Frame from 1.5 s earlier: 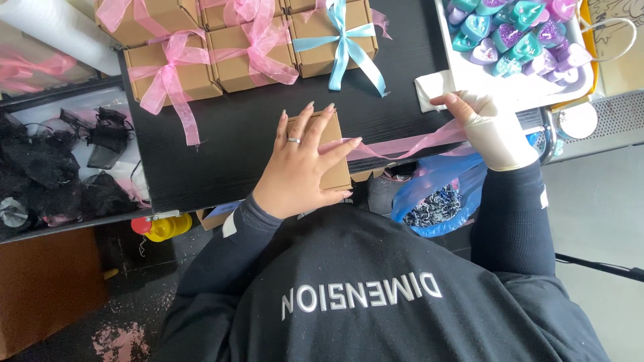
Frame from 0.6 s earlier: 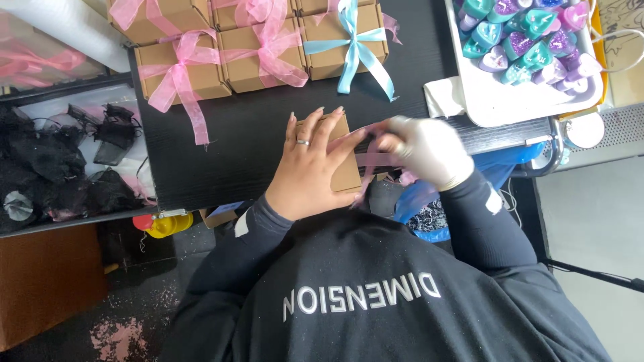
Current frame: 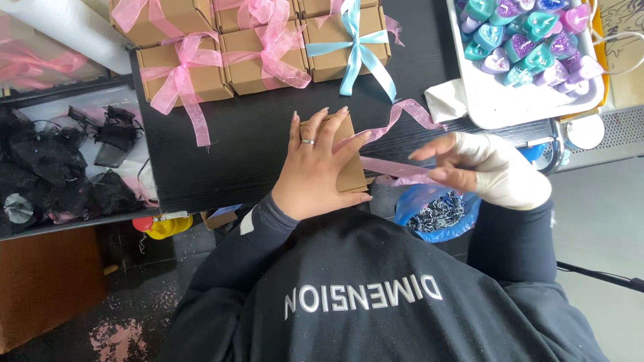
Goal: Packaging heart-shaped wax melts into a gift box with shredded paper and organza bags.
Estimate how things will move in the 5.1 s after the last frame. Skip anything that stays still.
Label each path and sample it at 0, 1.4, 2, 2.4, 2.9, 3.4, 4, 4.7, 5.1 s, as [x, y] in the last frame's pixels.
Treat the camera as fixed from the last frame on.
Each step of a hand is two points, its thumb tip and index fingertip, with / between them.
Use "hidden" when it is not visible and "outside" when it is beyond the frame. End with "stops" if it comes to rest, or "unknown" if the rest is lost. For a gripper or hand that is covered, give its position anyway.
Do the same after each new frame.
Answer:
small brown cardboard gift box: [333, 154] [346, 158] [359, 152] [366, 155] [374, 162] [384, 166] [412, 178] [352, 167] [338, 187]
sheer pink ribbon: [387, 161] [357, 158] [357, 158] [363, 161] [370, 167] [380, 171] [405, 185] [360, 171] [345, 193]
left hand: [366, 197]/[369, 135] [352, 153]/[345, 117] [337, 155]/[341, 121] [336, 160]/[348, 122] [352, 156]/[354, 129] [326, 163]/[335, 146] [297, 214]/[327, 205] [315, 168]/[325, 171] [290, 185]/[325, 165]
right hand: [431, 178]/[418, 158] [372, 138]/[355, 115] [371, 166]/[397, 165] [385, 173]/[387, 179] [394, 177]/[402, 192] [416, 175]/[433, 191] [454, 175]/[479, 185] [398, 172]/[416, 184] [396, 195]/[386, 185]

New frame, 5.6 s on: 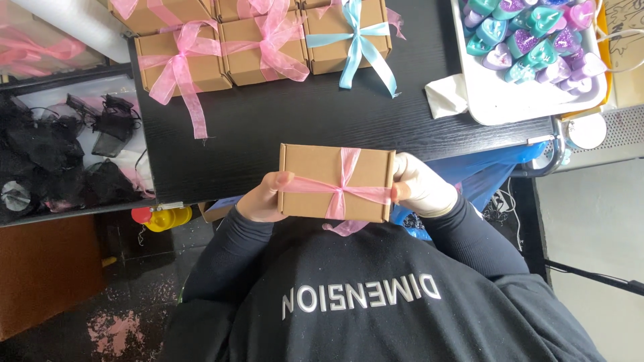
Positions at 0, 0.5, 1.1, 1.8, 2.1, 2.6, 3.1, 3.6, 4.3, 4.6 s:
small brown cardboard gift box: [336, 183] [343, 157] [342, 140] stops
sheer pink ribbon: [341, 188] [345, 161] [344, 140] [351, 144] [360, 149] [357, 155] [327, 135] [338, 144] [352, 142] [355, 142]
left hand: [286, 175]/[321, 164] [304, 144]/[317, 134] [328, 136]/[297, 93] [330, 136]/[300, 94] [361, 186]/[358, 167] [337, 154]/[335, 128] [262, 65]/[258, 56] [257, 95]/[235, 86] [354, 160]/[345, 140] [355, 155]/[345, 138]
right hand: [393, 191]/[379, 184] [386, 169]/[411, 179] [374, 152]/[397, 166] [382, 142]/[369, 152] [386, 143]/[369, 153] [382, 147]/[370, 149] [381, 169]/[383, 174] [382, 168]/[392, 174] [386, 166]/[380, 165] [386, 166]/[399, 169]

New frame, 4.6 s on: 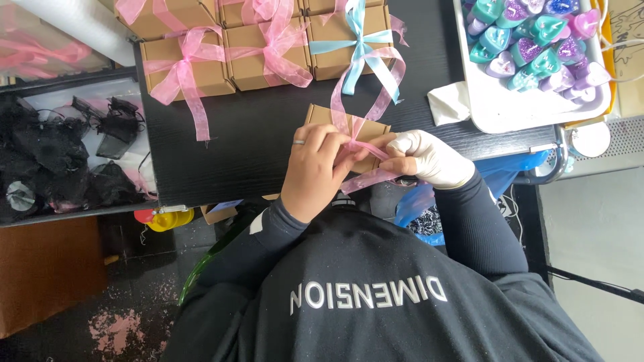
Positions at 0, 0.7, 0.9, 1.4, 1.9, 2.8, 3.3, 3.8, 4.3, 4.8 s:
small brown cardboard gift box: [346, 143] [347, 143] [347, 146] [348, 140] [341, 112] [347, 122] [350, 136] [349, 142] [355, 146] [355, 146]
sheer pink ribbon: [357, 144] [361, 138] [360, 138] [368, 129] [353, 121] [362, 156] [354, 153] [349, 151] [352, 155] [346, 160]
left hand: [357, 157]/[347, 141] [350, 144]/[350, 116] [350, 145]/[348, 117] [358, 140]/[352, 119] [344, 111]/[346, 95] [347, 124]/[366, 109] [359, 173]/[378, 127] [338, 172]/[313, 171] [310, 164]/[299, 178] [330, 192]/[332, 192]
right hand: [388, 168]/[401, 171] [380, 156]/[393, 170] [388, 143]/[405, 145] [356, 171]/[369, 159] [429, 234]/[428, 221] [461, 217]/[469, 209] [369, 161]/[385, 148] [377, 155]/[381, 141] [375, 154]/[367, 148] [379, 159]/[369, 154]

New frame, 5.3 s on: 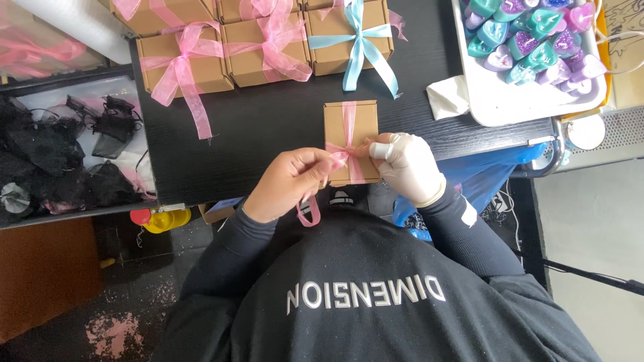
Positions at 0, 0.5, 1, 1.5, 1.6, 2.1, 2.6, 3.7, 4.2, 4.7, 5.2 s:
sheer pink ribbon: [344, 154] [353, 146] [353, 145] [356, 149] [358, 148] [361, 158] [348, 153] [359, 151] [349, 156] stops
left hand: [329, 165]/[341, 164] [344, 156]/[360, 140] [356, 153]/[356, 139] [352, 154]/[360, 148] [352, 152]/[359, 148] [360, 162]/[351, 107] [349, 148]/[358, 135] [357, 154]/[335, 96] [339, 151]/[314, 93] [301, 147]/[281, 126] [312, 156]/[301, 135]
right hand: [376, 155]/[358, 150] [376, 153]/[367, 152] [365, 142]/[371, 135] [372, 142]/[380, 127] [385, 135]/[387, 117] [364, 110]/[364, 87] [343, 180]/[357, 160] [360, 167]/[362, 138] [377, 148]/[380, 151] [392, 144]/[395, 152] [383, 149]/[390, 147]

